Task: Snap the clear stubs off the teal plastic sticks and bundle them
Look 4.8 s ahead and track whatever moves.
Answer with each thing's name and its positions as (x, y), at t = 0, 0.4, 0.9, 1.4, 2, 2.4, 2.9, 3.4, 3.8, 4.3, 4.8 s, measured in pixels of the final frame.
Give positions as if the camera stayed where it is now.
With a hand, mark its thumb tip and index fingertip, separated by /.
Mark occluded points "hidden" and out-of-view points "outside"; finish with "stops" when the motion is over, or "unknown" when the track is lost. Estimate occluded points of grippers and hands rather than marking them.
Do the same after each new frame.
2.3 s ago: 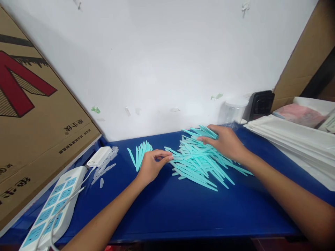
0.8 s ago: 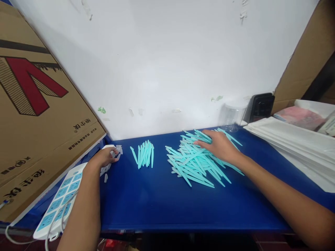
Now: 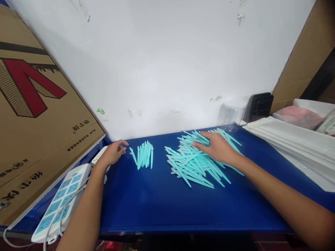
handful of teal plastic sticks: (201, 139) (200, 139) (199, 139) (199, 142) (196, 148) (197, 146) (196, 148) (202, 138) (203, 135) (201, 137) (195, 147)
clear plastic stub: (126, 147) (132, 152) (135, 156) (147, 146) (163, 151) (164, 150) (168, 153) hidden hidden hidden hidden
clear plastic stub: hidden hidden hidden hidden hidden hidden hidden hidden (121, 151) (130, 144) (158, 149)
left hand: (126, 149)/(128, 147) (133, 153)/(134, 152) (138, 157)/(136, 157) (149, 147)/(149, 147) (162, 152)/(163, 150) (161, 151)/(162, 148) (166, 155)/(166, 152) (139, 146)/(139, 144) (122, 153)/(123, 152) (132, 145)/(133, 143) (157, 147)/(155, 146)
right hand: (192, 144)/(199, 144) (193, 144)/(198, 143) (192, 144)/(197, 143) (190, 148)/(195, 154) (187, 157)/(191, 161) (187, 155)/(193, 160) (185, 158)/(190, 162) (195, 141)/(201, 146) (198, 138)/(202, 142) (195, 140)/(201, 147) (188, 152)/(201, 158)

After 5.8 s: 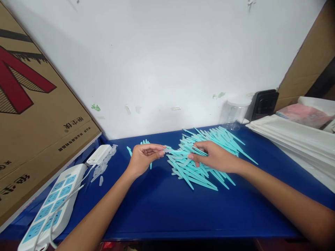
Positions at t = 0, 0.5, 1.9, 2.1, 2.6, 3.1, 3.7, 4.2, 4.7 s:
handful of teal plastic sticks: (197, 149) (197, 149) (197, 150) (206, 139) (209, 130) (207, 135) (205, 135) (198, 149) (195, 154)
clear plastic stub: (167, 150) (168, 150) (173, 159) (170, 151) hidden hidden hidden hidden hidden
clear plastic stub: hidden hidden hidden hidden hidden (119, 147) (129, 141) (165, 153) (163, 149)
left hand: (165, 154)/(164, 150) (165, 154)/(165, 150) (174, 162)/(173, 160) (170, 156)/(169, 153) (136, 144)/(135, 140) (119, 150)/(116, 149) (133, 141)/(132, 140) (164, 151)/(166, 150) (165, 150)/(167, 150)
right hand: (188, 156)/(202, 162) (188, 157)/(203, 162) (186, 162)/(200, 163) (194, 146)/(206, 150) (205, 133)/(210, 135) (201, 136)/(208, 138) (200, 138)/(207, 140) (191, 158)/(200, 156) (187, 161)/(199, 162)

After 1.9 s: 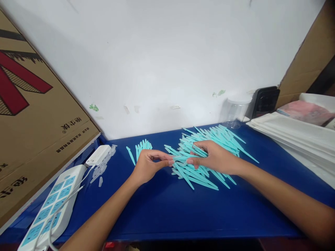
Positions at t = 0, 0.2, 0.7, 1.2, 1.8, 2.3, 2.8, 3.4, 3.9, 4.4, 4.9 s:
handful of teal plastic sticks: (198, 150) (206, 139) (209, 129) (207, 134) (206, 134) (199, 148) (195, 154) (197, 149) (197, 150) (195, 153) (194, 154)
clear plastic stub: (173, 160) (170, 151) hidden hidden hidden hidden hidden hidden hidden hidden hidden
clear plastic stub: hidden hidden hidden (119, 148) (128, 141) (165, 153) (163, 149) (167, 152) (170, 150) (168, 148) (168, 147)
left hand: (174, 162)/(173, 160) (170, 156)/(169, 153) (135, 145)/(134, 140) (118, 150)/(116, 150) (132, 142)/(131, 141) (164, 151)/(166, 150) (165, 150)/(166, 150) (168, 153)/(168, 153) (167, 152)/(170, 148) (168, 149)/(165, 151) (170, 149)/(166, 153)
right hand: (187, 162)/(200, 163) (194, 146)/(206, 149) (205, 132)/(211, 134) (201, 136)/(208, 138) (200, 137)/(207, 140) (191, 158)/(200, 156) (187, 161)/(200, 162) (190, 156)/(196, 164) (189, 156)/(196, 166) (186, 160)/(192, 170) (186, 160)/(192, 171)

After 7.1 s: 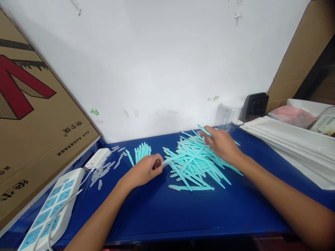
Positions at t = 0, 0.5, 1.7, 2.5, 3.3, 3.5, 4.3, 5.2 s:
handful of teal plastic sticks: (205, 130) (203, 132) (197, 143) (195, 152) (194, 157) (193, 160) (201, 139) (203, 128)
clear plastic stub: (164, 162) (162, 158) (161, 153) (170, 159) (172, 163) (173, 165) hidden hidden
left hand: (165, 166)/(162, 168) (162, 163)/(160, 164) (165, 156)/(167, 153) (169, 161)/(164, 167) (173, 166)/(168, 171) (176, 169)/(171, 174) (173, 160)/(170, 170) (130, 146)/(126, 148)
right hand: (204, 135)/(203, 138) (202, 136)/(201, 139) (192, 145)/(194, 148) (186, 162)/(190, 161) (187, 166)/(189, 167) (186, 169)/(188, 170) (191, 146)/(197, 150) (202, 131)/(206, 134)

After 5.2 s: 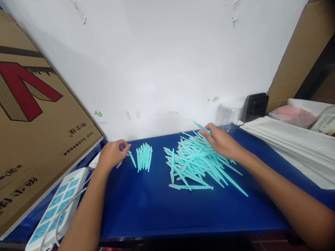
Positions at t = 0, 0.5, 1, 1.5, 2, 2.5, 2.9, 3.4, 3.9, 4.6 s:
handful of teal plastic sticks: (202, 128) (197, 138) (197, 138) (196, 138) (196, 140) (192, 150) (192, 152) stops
clear plastic stub: hidden (126, 151) (124, 151) (127, 150) (148, 146) (164, 151) (166, 152) (169, 155) (172, 158) (166, 158)
left hand: (132, 146)/(128, 148) (128, 153)/(124, 153) (125, 156)/(124, 156) (127, 153)/(129, 151) (149, 148)/(150, 145) (162, 153)/(163, 149) (164, 153)/(167, 150) (166, 157)/(169, 153) (171, 164)/(174, 157) (167, 157)/(166, 160)
right hand: (201, 131)/(205, 135) (196, 142)/(199, 144) (194, 144)/(198, 147) (193, 143)/(196, 146) (194, 145)/(198, 149) (189, 155)/(193, 157) (187, 156)/(189, 159) (187, 157)/(191, 161) (187, 160)/(191, 164) (185, 161)/(187, 164)

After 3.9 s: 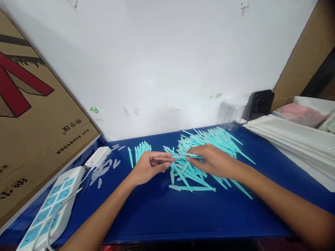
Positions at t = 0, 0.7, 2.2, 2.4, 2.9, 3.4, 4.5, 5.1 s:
handful of teal plastic sticks: (193, 156) (193, 155) (218, 122) (213, 125) (201, 137) (195, 151) (202, 137) (207, 132)
clear plastic stub: (117, 164) (117, 164) (118, 162) (119, 162) (154, 147) (169, 154) (170, 152) hidden
left hand: (172, 165)/(175, 156) (168, 157)/(166, 160) (121, 166)/(116, 163) (123, 164)/(118, 163) (154, 150)/(154, 147) (168, 157)/(169, 154) (170, 155)/(170, 153) (119, 153)/(116, 153)
right hand: (188, 160)/(192, 165) (186, 162)/(188, 165) (213, 121)/(206, 122) (207, 125)/(205, 130) (195, 141)/(198, 147) (189, 154)/(193, 163) (198, 137)/(197, 146) (204, 132)/(207, 136)

